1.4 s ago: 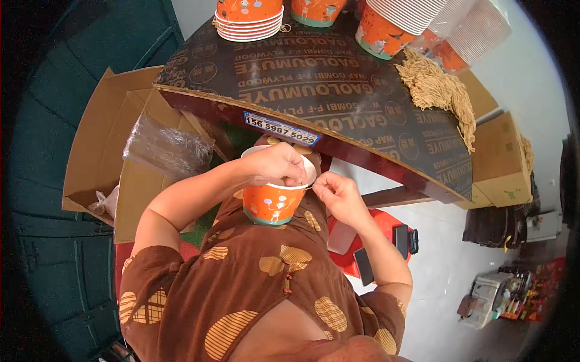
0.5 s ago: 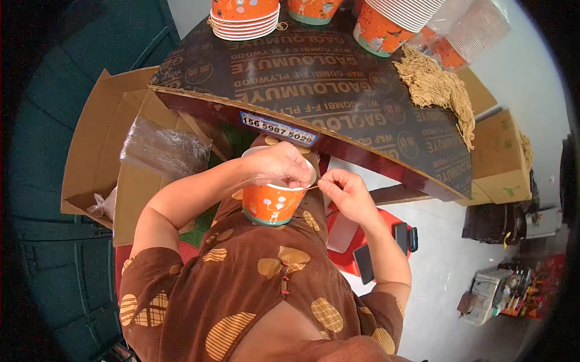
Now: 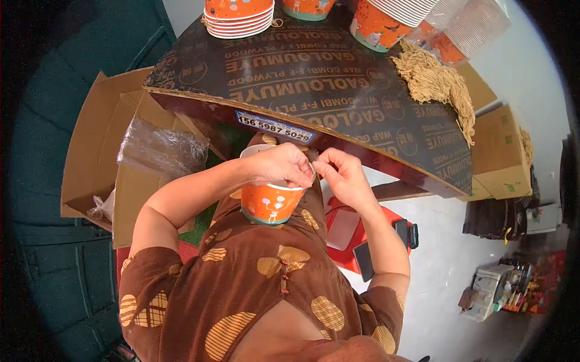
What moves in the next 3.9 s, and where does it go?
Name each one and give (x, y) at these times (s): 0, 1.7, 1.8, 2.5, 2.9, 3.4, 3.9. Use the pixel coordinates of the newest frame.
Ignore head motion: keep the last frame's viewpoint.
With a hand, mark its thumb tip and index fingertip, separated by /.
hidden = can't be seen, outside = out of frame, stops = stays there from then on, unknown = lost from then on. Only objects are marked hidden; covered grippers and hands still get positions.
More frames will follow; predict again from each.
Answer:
piece of tan twine: (312, 168) (303, 181) (303, 181) (306, 176) (305, 180) (304, 178) (308, 184)
left hand: (309, 186)/(307, 183) (305, 179)/(300, 177) (305, 180)/(300, 177) (303, 179)/(296, 175) (302, 180)/(299, 177) (302, 179)/(298, 175) (298, 179)/(291, 181)
right hand: (316, 165)/(322, 170) (307, 184)/(311, 182) (306, 185)/(310, 182) (307, 182)/(306, 178) (303, 185)/(301, 184) (305, 183)/(307, 180) (315, 188)/(319, 185)

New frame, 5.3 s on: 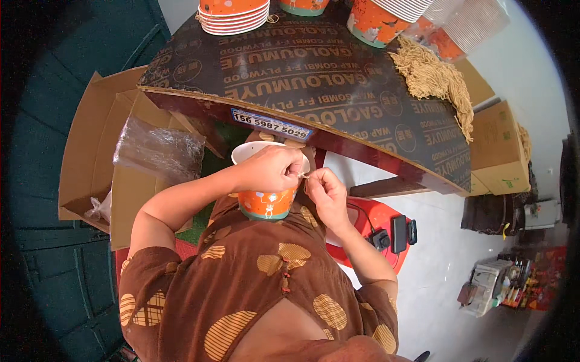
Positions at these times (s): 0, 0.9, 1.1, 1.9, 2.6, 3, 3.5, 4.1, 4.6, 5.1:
left hand: (293, 177)/(288, 173) (293, 179)/(294, 175) (294, 178)/(294, 172) (291, 170)/(294, 166) (296, 174)/(295, 171) (292, 171)/(290, 173) (291, 173)/(288, 173) (293, 167)/(287, 168) (283, 166)/(285, 168) (288, 173)/(287, 175)
right hand: (310, 180)/(309, 184) (304, 173)/(305, 176) (305, 174)/(303, 176) (304, 174)/(302, 175) (303, 176)/(301, 177) (317, 190)/(312, 181) (323, 192)/(319, 189) (317, 194)/(314, 183) (298, 182)/(298, 175) (299, 183)/(297, 175)

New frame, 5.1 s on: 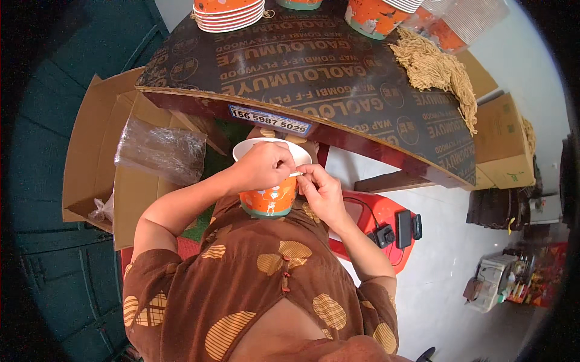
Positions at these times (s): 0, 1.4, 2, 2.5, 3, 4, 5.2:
piece of tan twine: (298, 174) (298, 176) (297, 176) (298, 177) (301, 174) (301, 178) (310, 175)
left hand: (289, 168)/(288, 171) (291, 168)/(290, 169) (290, 175)/(290, 174) (292, 178)/(287, 175) (291, 176)/(286, 173) (295, 170)/(287, 171) (262, 131)/(267, 148)
right hand: (300, 178)/(298, 171) (301, 180)/(299, 173) (301, 178)/(298, 175) (301, 178)/(298, 175) (306, 181)/(310, 171) (306, 182)/(305, 181) (298, 183)/(305, 174)

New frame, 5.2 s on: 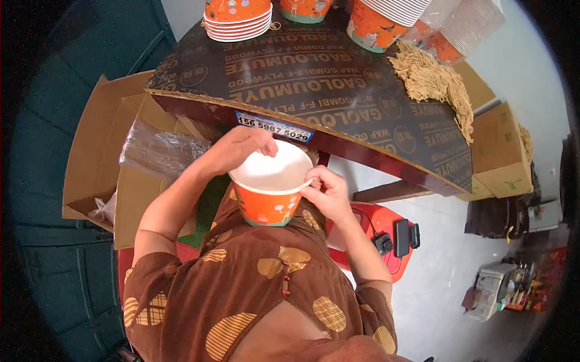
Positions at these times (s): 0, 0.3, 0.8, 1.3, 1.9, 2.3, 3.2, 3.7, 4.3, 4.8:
piece of tan twine: (311, 182) (313, 174) (318, 162) (323, 161) (317, 180) (311, 195) (300, 186) (298, 183) (294, 187) (298, 189)
left hand: (267, 138)/(271, 155) (242, 129)/(248, 154) (285, 149)/(271, 156) (306, 159)/(291, 165) (286, 170)/(283, 174) (281, 172)/(278, 174) (279, 181)/(288, 175) (284, 184)/(281, 182) stops
right hand: (299, 190)/(306, 181) (326, 183)/(322, 183) (332, 169)/(331, 174) (365, 173)/(352, 183) (342, 175)/(336, 172) (320, 184)/(316, 176) (317, 178)/(307, 173) (309, 178)/(307, 169) (302, 188)/(306, 187) (304, 185)/(309, 186)

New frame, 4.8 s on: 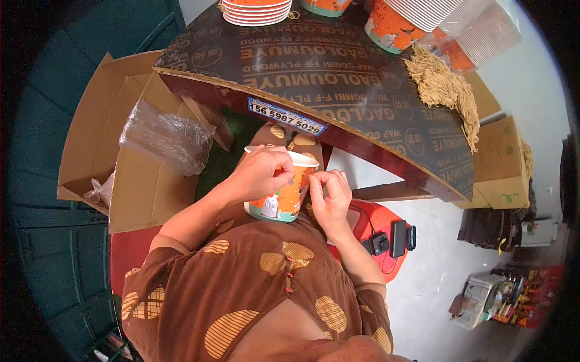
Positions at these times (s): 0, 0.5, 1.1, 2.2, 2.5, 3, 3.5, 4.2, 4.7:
piece of tan twine: (304, 182) (302, 183) (301, 180) (316, 171) (316, 163) (317, 160) (322, 159) (322, 146) (316, 164)
left hand: (290, 173)/(284, 173) (289, 174)/(283, 173) (292, 158)/(296, 156) (299, 158)/(296, 160) (302, 158)/(301, 161) (311, 158)/(307, 161) (314, 161)/(312, 163) stops
right hand: (311, 178)/(316, 179) (310, 177)/(314, 178) (304, 175)/(309, 177) (322, 172)/(325, 170) (322, 164)/(325, 158) (321, 160)/(321, 155) (327, 157)/(326, 151) (335, 143)/(331, 132) (322, 168)/(318, 160)

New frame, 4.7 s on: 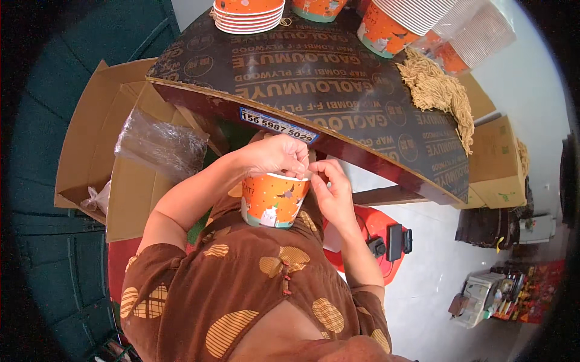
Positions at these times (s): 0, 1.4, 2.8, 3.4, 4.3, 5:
piece of tan twine: (309, 172) (305, 167) (303, 170) (305, 172) (302, 175) (297, 178)
left hand: (304, 171)/(302, 168) (303, 172)/(299, 166) (298, 168)/(293, 167) (299, 167)/(293, 165) (289, 164)/(286, 164) (297, 164)/(293, 163)
right hand: (315, 176)/(311, 168) (310, 176)/(310, 174) (303, 171)/(299, 173) (310, 183)/(312, 178) (312, 182)/(313, 181) (303, 190)/(307, 189)

